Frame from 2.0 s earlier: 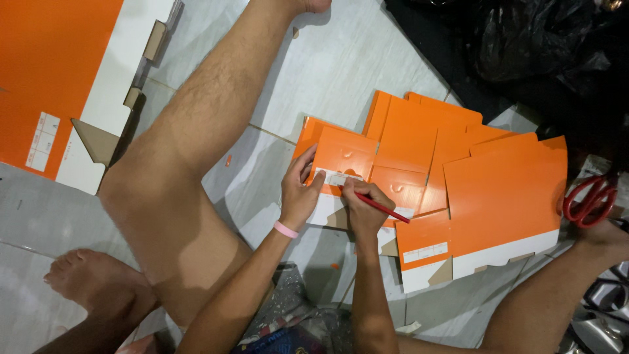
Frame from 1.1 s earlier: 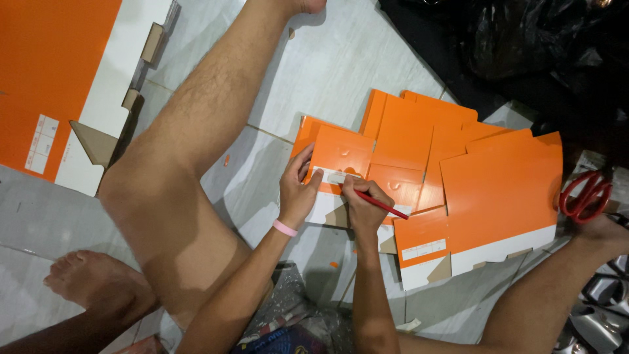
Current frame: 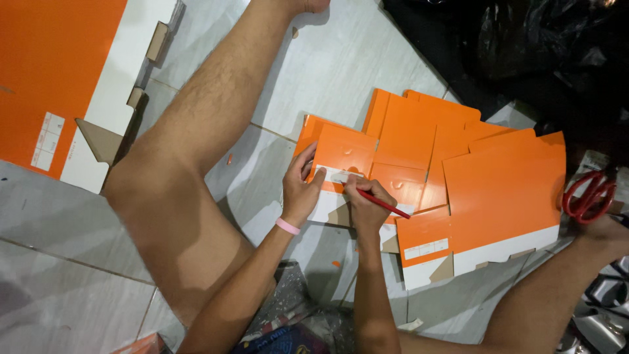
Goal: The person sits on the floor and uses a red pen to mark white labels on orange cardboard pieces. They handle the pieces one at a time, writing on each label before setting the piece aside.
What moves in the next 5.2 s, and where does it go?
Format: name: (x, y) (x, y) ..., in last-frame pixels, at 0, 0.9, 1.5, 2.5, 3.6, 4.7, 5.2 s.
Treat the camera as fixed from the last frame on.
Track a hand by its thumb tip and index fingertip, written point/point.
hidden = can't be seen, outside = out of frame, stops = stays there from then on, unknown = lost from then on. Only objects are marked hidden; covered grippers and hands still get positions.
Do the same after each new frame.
red pen: (383, 204) (395, 212) (398, 214) (354, 214) (357, 199) (358, 193) (361, 194)
orange cardboard piece: (403, 144) (403, 144) (406, 146) (424, 164) stops
left hand: (323, 170)/(316, 143) (325, 171)/(318, 145) (325, 173)/(318, 146) (290, 167)/(287, 148) (318, 182)/(294, 150) (299, 168)/(297, 143) (299, 168)/(298, 143)
right hand: (353, 177)/(353, 189) (367, 183)/(366, 194) (371, 183)/(372, 196) (328, 178)/(329, 190) (331, 171)/(332, 181) stops

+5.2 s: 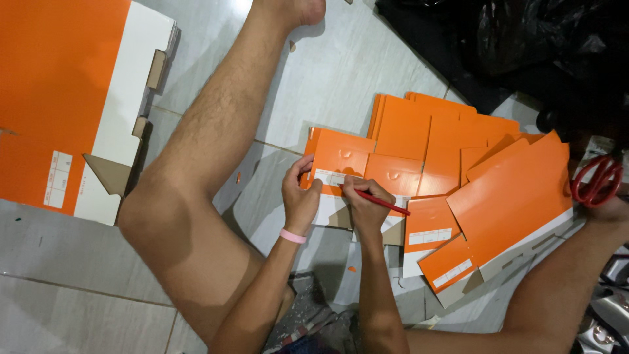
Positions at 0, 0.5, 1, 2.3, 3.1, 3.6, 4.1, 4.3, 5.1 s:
red pen: (380, 202) (381, 202) (383, 202) (390, 211) (392, 213) (491, 295) (445, 276) (499, 286) (534, 290)
orange cardboard piece: (503, 209) (503, 209) (503, 209) (503, 209) (503, 209) (508, 213) (483, 204) (481, 214) (516, 192)
orange cardboard piece: (463, 185) (463, 185) (463, 185) (463, 185) (463, 185) (463, 185) (584, 258) (611, 272) hidden
orange cardboard piece: (398, 140) (398, 140) (398, 140) (398, 140) (398, 140) (404, 153) (423, 166) (429, 164) hidden
left hand: (317, 181)/(313, 157) (316, 181)/(313, 157) (316, 181)/(314, 158) (316, 182)/(312, 157) (316, 184)/(313, 158) (322, 190)/(313, 169) (342, 195)/(324, 173) (349, 195)/(330, 172) (376, 266)/(356, 231)
right hand: (348, 178)/(349, 188) (350, 178)/(350, 189) (350, 178)/(352, 191) (362, 183)/(362, 194) (366, 184)/(366, 197) (558, 178)/(555, 189) (450, 267)/(469, 265) (510, 265)/(515, 260) (531, 257)/(539, 242)

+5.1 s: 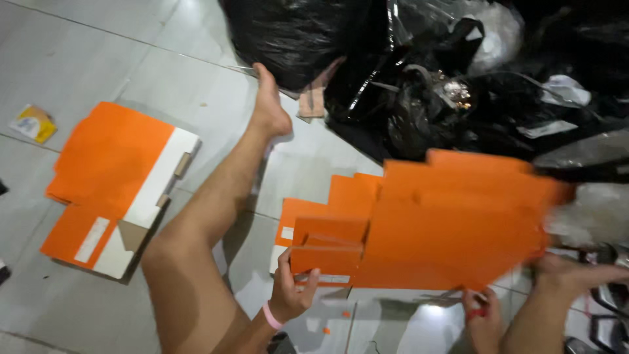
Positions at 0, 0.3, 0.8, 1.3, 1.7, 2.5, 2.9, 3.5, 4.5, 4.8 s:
red pen: (476, 313) hidden hidden hidden (402, 306) (336, 249) (335, 248) (333, 247) (338, 246) (339, 247)
orange cardboard piece: (442, 231) (391, 267) (159, 115) (120, 168) (111, 182) stops
left hand: (316, 272)/(300, 245) (306, 251)/(293, 229) (5, 199)/(24, 207) (63, 214)/(24, 219) (280, 220)/(256, 201) (279, 215)/(280, 207) (284, 213)/(279, 203) (284, 214)/(283, 200) stops
right hand: (461, 279)/(468, 268) (441, 254)/(453, 248) (399, 183)/(409, 178) (366, 213)/(374, 212) (374, 281)/(377, 277) (312, 231)/(315, 238) (310, 230)/(314, 236) (308, 230)/(311, 235) (313, 231)/(316, 238) (314, 232)/(316, 239)

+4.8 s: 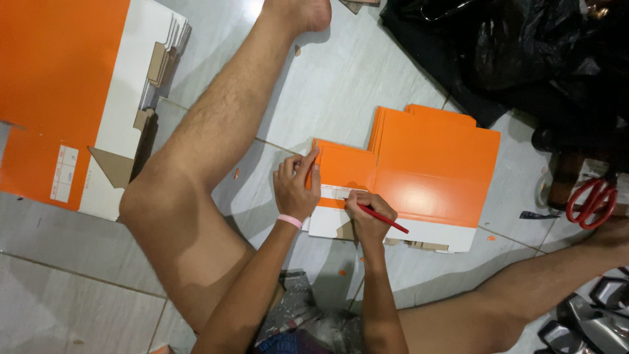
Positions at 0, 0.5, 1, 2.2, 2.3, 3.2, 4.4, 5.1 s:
red pen: (381, 217) (383, 218) (385, 217) (398, 224) (398, 223) (422, 250) (369, 213) (373, 213)
orange cardboard piece: (422, 179) (422, 179) (422, 179) (422, 179) (422, 179) (466, 196) (464, 189) (464, 189)
left hand: (316, 168)/(317, 149) (316, 169)/(316, 150) (316, 168)/(316, 150) (318, 171)/(317, 153) (318, 172)/(318, 154) (366, 194)/(331, 153) (312, 164)/(318, 142) (312, 164)/(318, 143)
right hand: (352, 193)/(354, 201) (353, 193)/(355, 203) (354, 193)/(356, 203) (369, 197)/(371, 209) (368, 198)/(370, 209) (400, 220)/(405, 223) (341, 187)/(345, 194) (345, 188)/(347, 196)

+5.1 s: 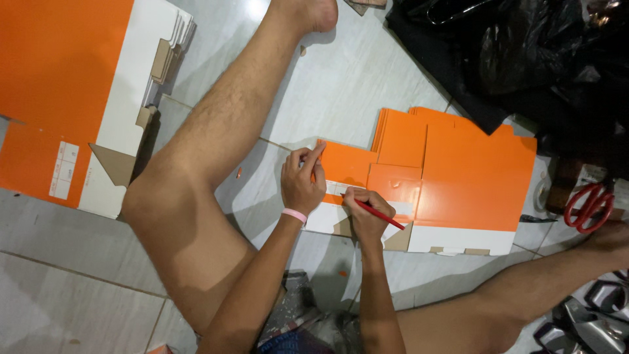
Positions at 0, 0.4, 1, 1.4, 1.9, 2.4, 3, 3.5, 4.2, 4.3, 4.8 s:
red pen: (377, 213) (379, 213) (381, 212) (385, 212) (383, 215) (393, 220) (398, 224) (397, 223) (429, 259) (420, 255) (373, 220)
orange cardboard piece: (466, 189) (466, 189) (466, 189) (466, 189) (466, 189) (466, 189) (466, 189) (466, 189) (495, 211) (495, 211) (491, 205)
orange cardboard piece: (398, 149) (398, 149) (398, 149) (398, 149) (398, 149) (398, 149) (398, 149) (398, 149) (433, 174) (430, 169) (430, 169)
left hand: (317, 164)/(324, 144) (318, 165)/(323, 144) (317, 165)/(323, 144) (317, 166)/(323, 145) (317, 166)/(323, 146) (317, 168)/(324, 146) (319, 167)/(325, 148) (316, 175)/(325, 150) (392, 211)/(357, 159) (377, 199)/(343, 158) (309, 169)/(314, 153)
right hand: (350, 188)/(352, 197) (352, 190)/(354, 198) (353, 190)/(355, 200) (353, 191)/(355, 201) (354, 191)/(356, 201) (363, 193)/(364, 206) (370, 196)/(370, 208) (370, 198)/(372, 211) (407, 226)/(408, 239) (396, 222)/(397, 235) (346, 194)/(348, 201)

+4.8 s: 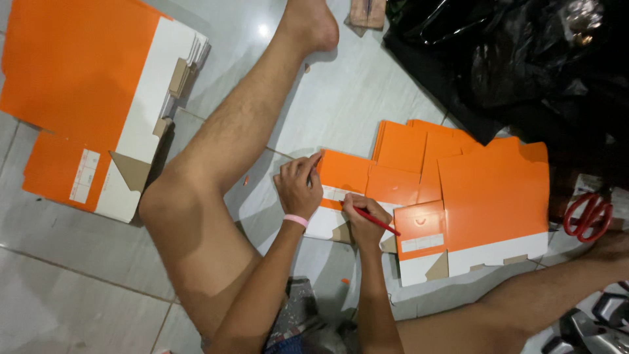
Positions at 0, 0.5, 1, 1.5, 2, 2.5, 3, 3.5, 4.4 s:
red pen: (374, 219) (371, 217) (372, 217) (379, 216) (380, 217) (377, 218) (378, 219) (380, 220) (395, 226)
right hand: (348, 195)/(350, 201) (345, 193)/(348, 199) (347, 193)/(349, 198) (351, 194)/(351, 202) (352, 195)/(354, 204) (353, 196)/(355, 205) (353, 197)/(355, 205) (355, 197)/(358, 207) (368, 200)/(369, 213)

